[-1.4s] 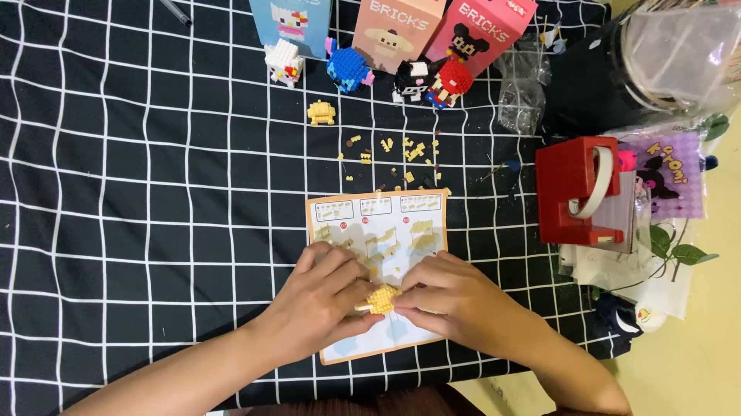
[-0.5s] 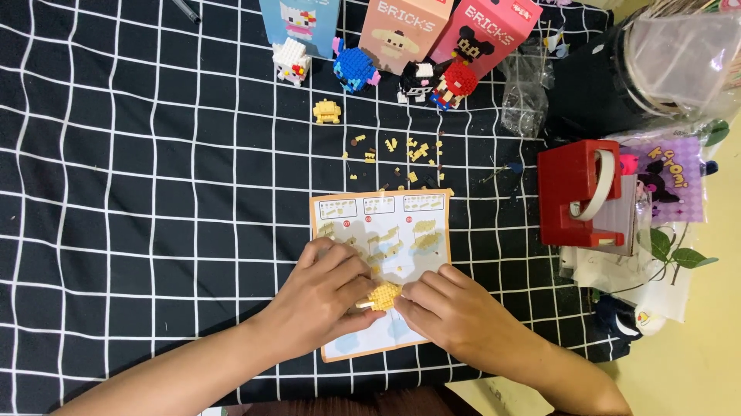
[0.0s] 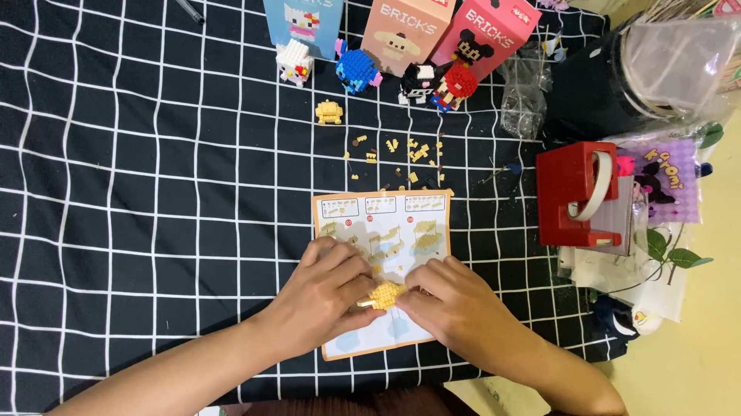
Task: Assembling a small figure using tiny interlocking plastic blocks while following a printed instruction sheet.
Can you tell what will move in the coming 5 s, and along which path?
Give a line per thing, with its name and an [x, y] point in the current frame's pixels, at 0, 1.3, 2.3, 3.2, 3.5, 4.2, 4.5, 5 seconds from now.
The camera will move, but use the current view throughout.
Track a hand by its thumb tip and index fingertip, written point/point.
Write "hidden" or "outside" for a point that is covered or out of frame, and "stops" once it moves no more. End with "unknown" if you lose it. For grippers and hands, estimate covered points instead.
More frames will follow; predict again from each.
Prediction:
yellow brick figure head: [384, 296] [372, 305] [364, 308] [363, 300] [367, 300] [370, 301] stops
left hand: [382, 311]/[373, 288] [370, 318]/[368, 295] [366, 329]/[359, 301] [364, 325]/[361, 294] [365, 325]/[364, 294] [372, 319]/[364, 301] [374, 320]/[362, 307] [373, 324]/[357, 307]
right hand: [404, 303]/[406, 305] [385, 322]/[369, 284] [384, 328]/[378, 317] [392, 309]/[379, 303] [396, 303]/[384, 302] [384, 311]/[387, 297] [382, 318]/[391, 300] [383, 322]/[388, 302]

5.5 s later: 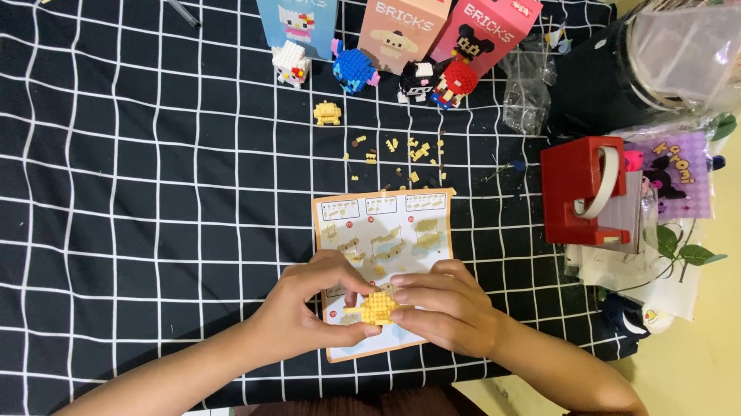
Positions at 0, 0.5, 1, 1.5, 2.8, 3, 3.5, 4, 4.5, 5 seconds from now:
yellow brick figure head: [377, 307] [367, 320] [336, 236] [379, 280] [391, 283] [391, 289] [390, 291] [385, 284] [325, 212] [357, 265]
left hand: [378, 335]/[376, 297] [369, 340]/[360, 308] [349, 262]/[320, 238] [376, 308]/[364, 280] [374, 300]/[378, 264] [373, 306]/[379, 284] [375, 308]/[377, 289] [376, 301]/[374, 273] [308, 230]/[319, 193] [340, 273]/[354, 247]
right hand: [394, 317]/[398, 312] [399, 257]/[393, 253] [383, 279]/[381, 279] [386, 301]/[386, 291] [385, 306]/[388, 251] [387, 311]/[376, 271] [385, 311]/[380, 275] [391, 306]/[377, 265] [406, 278]/[403, 275] [392, 300]/[395, 298]

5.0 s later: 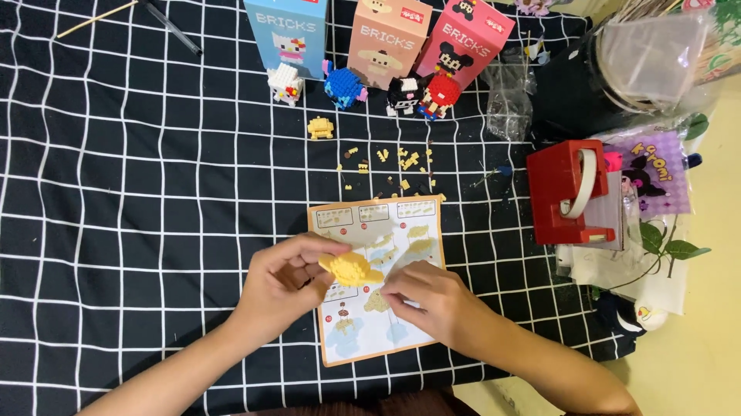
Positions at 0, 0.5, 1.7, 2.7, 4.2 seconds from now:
yellow brick figure head: [350, 269] [376, 306] [370, 279] stops
left hand: [334, 277]/[346, 252] [371, 317]/[374, 297] [374, 295]/[367, 270] stops
right hand: [386, 302]/[387, 301] [407, 291]/[395, 282] [407, 278]/[408, 278] [394, 282]/[391, 278] [396, 282]/[388, 276]

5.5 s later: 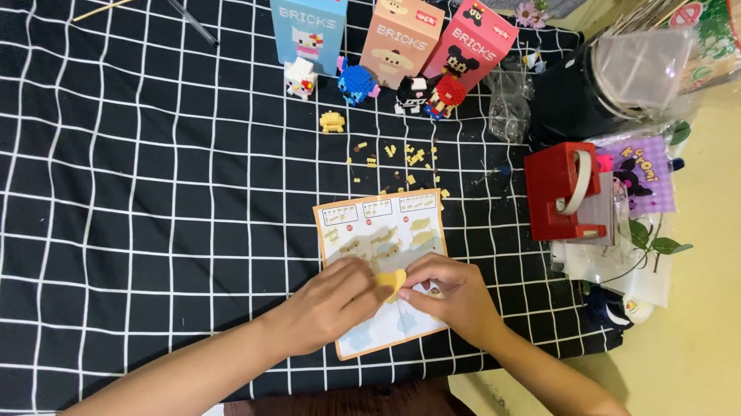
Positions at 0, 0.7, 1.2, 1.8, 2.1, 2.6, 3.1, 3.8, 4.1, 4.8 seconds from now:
yellow brick figure head: [391, 281] [402, 313] [398, 292] [383, 253] [384, 254] [380, 259] [378, 257] [302, 200] [315, 205] [317, 202]
orange-bordered instruction sheet: [387, 273] [387, 273] [387, 273] [387, 273] [387, 273] [387, 273] [387, 273] [376, 226] stops
left hand: [381, 297]/[389, 289] [394, 341]/[402, 325] [383, 315]/[399, 304] [371, 274]/[380, 262] [372, 277]/[378, 265] [366, 278]/[377, 271] [363, 273]/[379, 265] [314, 214]/[292, 186] [325, 218]/[306, 188] [323, 220]/[306, 189]
right hand: [399, 297]/[400, 290] [404, 330]/[406, 325] [399, 309]/[400, 306] [390, 265]/[387, 265] [391, 267]/[390, 265] [393, 264]/[387, 267] [390, 265]/[386, 273] [364, 242]/[356, 241] [353, 247]/[346, 245] [400, 242]/[393, 245]

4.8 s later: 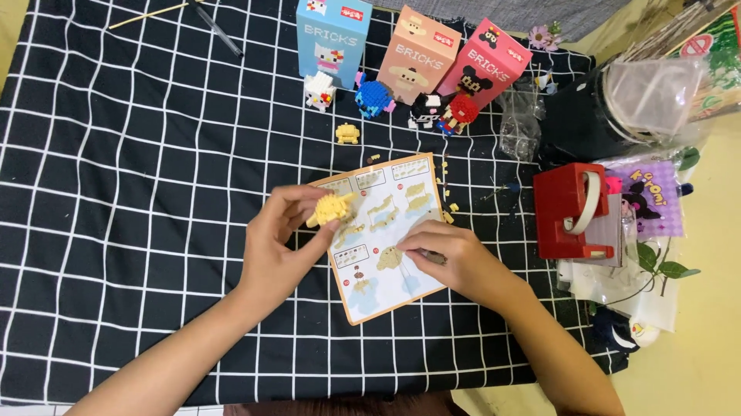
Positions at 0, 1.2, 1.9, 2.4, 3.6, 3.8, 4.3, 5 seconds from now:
yellow brick figure head: [331, 209] [335, 215] [380, 268] [383, 265] stops
left hand: [335, 227]/[321, 196] [341, 229]/[334, 197] [375, 278]/[382, 265] [381, 278]/[387, 264] [387, 280]/[385, 259] [388, 281]/[383, 267] stops
right hand: [409, 253]/[401, 254] [359, 234]/[354, 229] [431, 252]/[432, 258] [435, 255]/[425, 255] [402, 267]/[401, 265] [402, 269]/[400, 267] [401, 270]/[390, 264] [407, 269]/[396, 267]

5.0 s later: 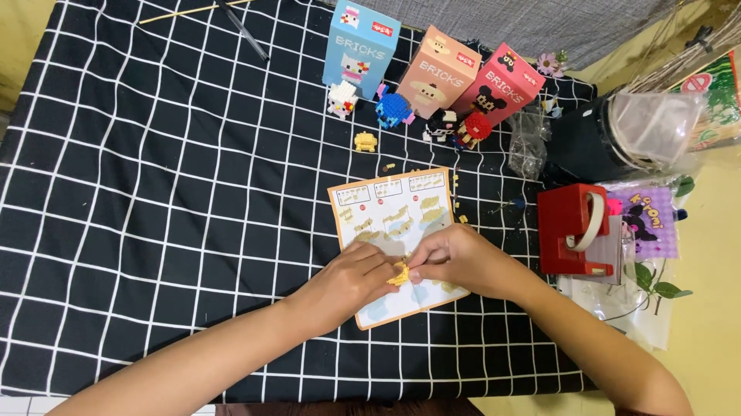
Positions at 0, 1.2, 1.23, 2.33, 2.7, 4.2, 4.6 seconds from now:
yellow brick figure head: [399, 275] [400, 277] [400, 277] [399, 277] [401, 279] [398, 243] [350, 207]
left hand: [402, 287]/[395, 276] [399, 288]/[408, 271] [399, 289]/[407, 272] [398, 290]/[406, 270] [399, 291]/[409, 272] [395, 263]/[399, 234] [352, 213]/[349, 184]
right hand: [418, 276]/[407, 274] [412, 280]/[401, 258] [413, 280]/[401, 258] [411, 279]/[401, 255] [411, 280]/[402, 256] [406, 243]/[394, 231] [373, 251]/[363, 240]

